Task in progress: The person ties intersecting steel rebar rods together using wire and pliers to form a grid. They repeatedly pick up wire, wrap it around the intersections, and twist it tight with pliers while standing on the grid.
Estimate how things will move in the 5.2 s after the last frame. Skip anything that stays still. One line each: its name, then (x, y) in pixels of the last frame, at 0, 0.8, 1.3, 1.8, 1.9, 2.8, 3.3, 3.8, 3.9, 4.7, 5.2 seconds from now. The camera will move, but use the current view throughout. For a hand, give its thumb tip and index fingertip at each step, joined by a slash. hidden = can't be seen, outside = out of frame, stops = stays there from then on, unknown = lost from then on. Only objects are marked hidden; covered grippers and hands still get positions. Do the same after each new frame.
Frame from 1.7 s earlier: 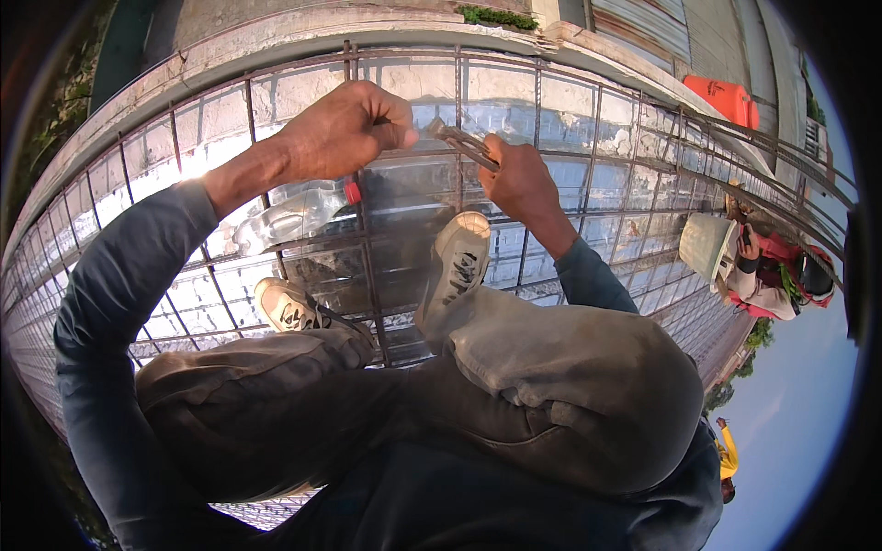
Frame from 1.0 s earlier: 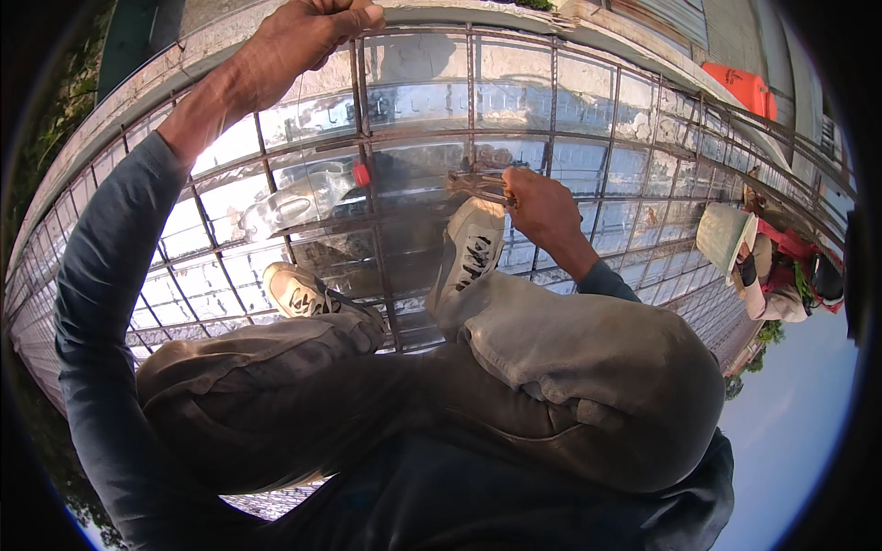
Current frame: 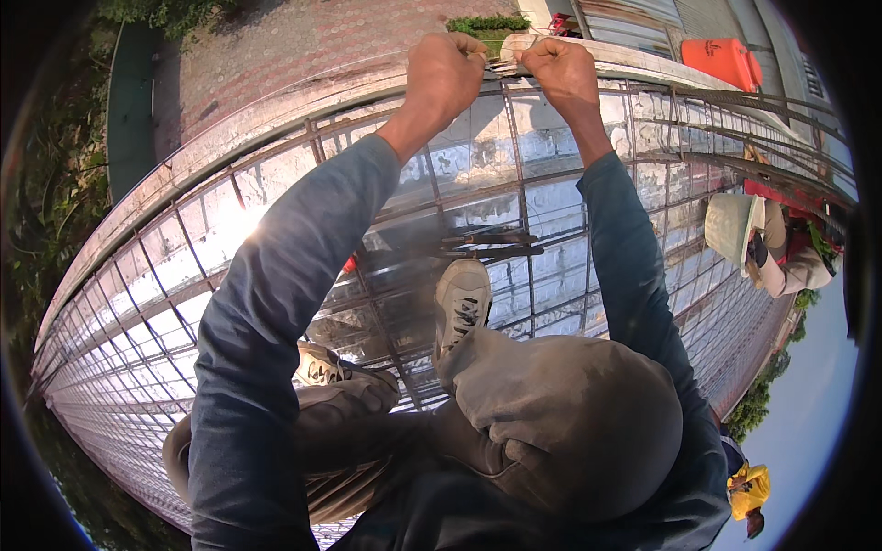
thin steel tie wire: (502, 58) (501, 62) (501, 58) (489, 62) (492, 61) (493, 65) (495, 64) (501, 59) (504, 58) (493, 35) (502, 52)
left hand: (475, 60)/(475, 56) (478, 63)/(473, 66) (472, 62)/(465, 65) (473, 63)/(475, 72) (474, 64)/(480, 69) (493, 84)/(495, 83) (486, 78)/(491, 77) (482, 48)/(486, 48) (486, 47)/(492, 51) (475, 55)/(462, 38) (512, 67)/(494, 54)
right hand: (513, 54)/(524, 61) (508, 39)/(510, 37) (508, 46)/(512, 45) (508, 49)/(502, 32) (506, 45)/(501, 25) (494, 40)/(497, 35) (504, 35)/(514, 38) (506, 42)/(511, 43) (509, 46)/(515, 46) (516, 51)/(522, 52) (503, 38)/(510, 39)

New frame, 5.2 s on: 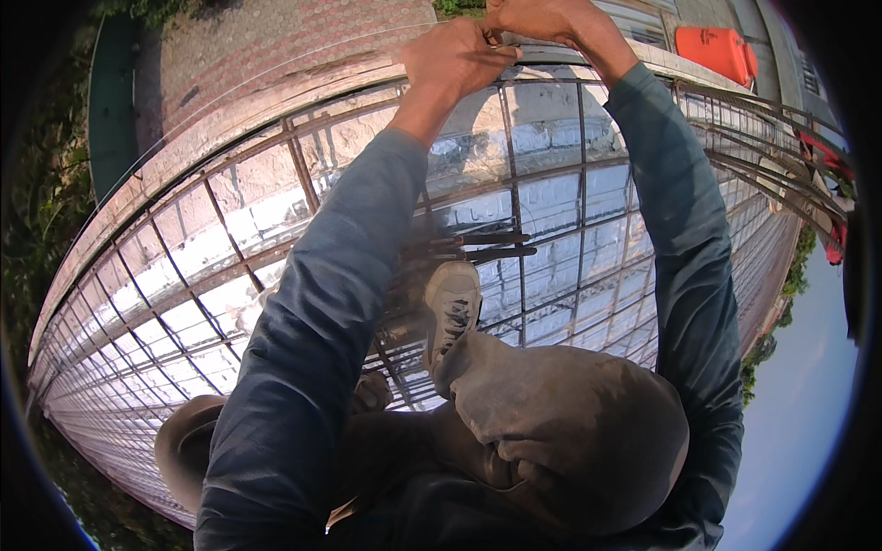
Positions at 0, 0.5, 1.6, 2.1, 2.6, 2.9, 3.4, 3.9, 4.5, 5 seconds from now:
thin steel tie wire: (499, 39) (505, 50) (512, 47) (506, 75) (500, 102) (500, 103) (506, 105) (500, 80) (494, 81) (498, 92)
left hand: (509, 55)/(489, 40) (487, 38)/(481, 34) (491, 46)/(489, 36) (484, 41)/(487, 34) (501, 96)/(492, 91) (497, 92)/(494, 92) (494, 91)/(494, 93) (492, 94)/(493, 96) (476, 88)/(476, 92) (485, 86)/(481, 87)
right hand: (501, 23)/(508, 24) (529, 38)/(535, 45) (534, 40)/(529, 41) (529, 89)/(514, 84) (508, 115)/(500, 109) (506, 127)/(500, 123) (511, 120)/(510, 112) (511, 67)/(501, 65) (506, 63)/(505, 68) (502, 89)/(494, 91)

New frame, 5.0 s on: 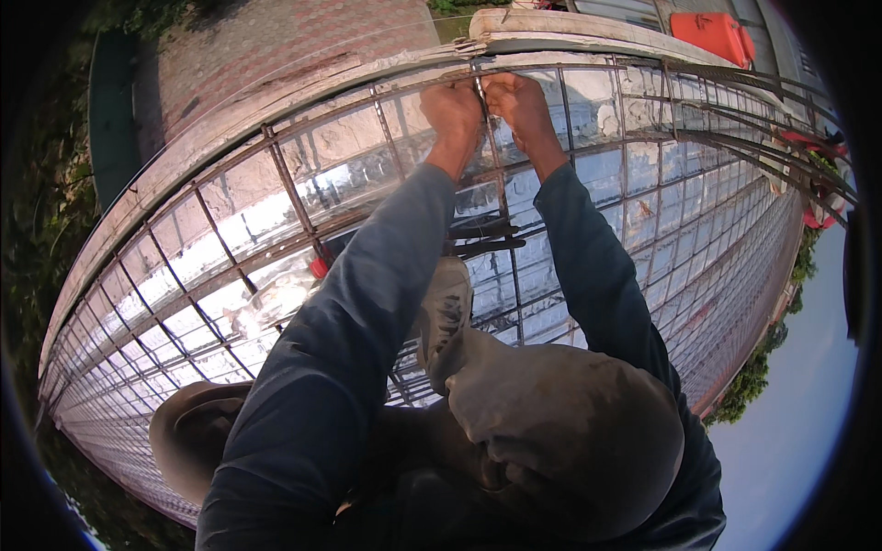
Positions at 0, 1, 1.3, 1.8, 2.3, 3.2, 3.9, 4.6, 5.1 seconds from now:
left hand: (466, 79)/(463, 80) (465, 78)/(480, 71) (469, 78)/(483, 71) (472, 80)/(482, 72) (477, 78)/(483, 71) (473, 86)/(479, 85) (477, 83)/(480, 92) (475, 66)/(492, 76) (477, 55)/(473, 82)
right hand: (482, 81)/(476, 84) (515, 70)/(517, 77) (497, 71)/(494, 65) (483, 65)/(487, 67) (496, 87)/(492, 95) (475, 123)/(476, 118) (489, 88)/(479, 84) (487, 80)/(481, 85) (491, 84)/(483, 92)

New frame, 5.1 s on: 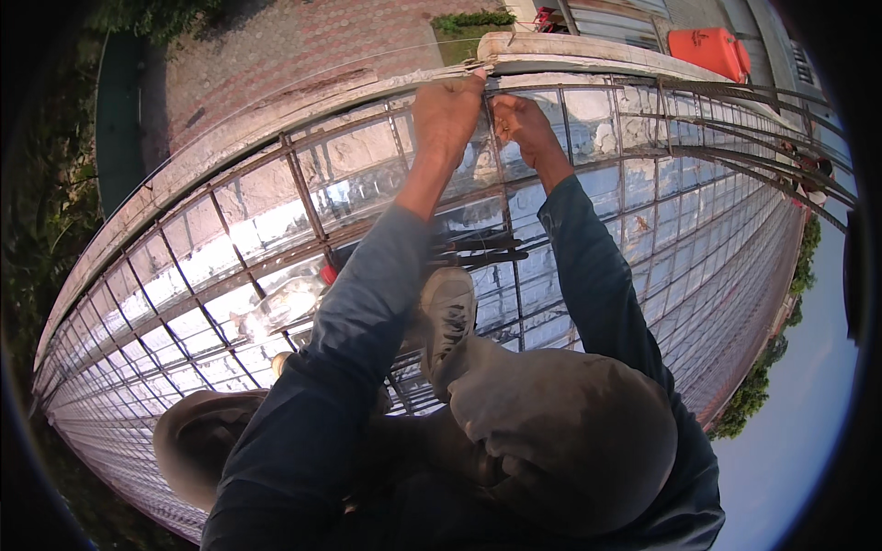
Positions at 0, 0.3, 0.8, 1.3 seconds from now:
left hand: (488, 76)/(482, 102) (478, 57)/(480, 79) (484, 64)/(481, 83) (503, 74)/(491, 72)
right hand: (499, 104)/(491, 112) (499, 103)/(492, 107) (497, 101)/(497, 106) (496, 84)/(490, 71)

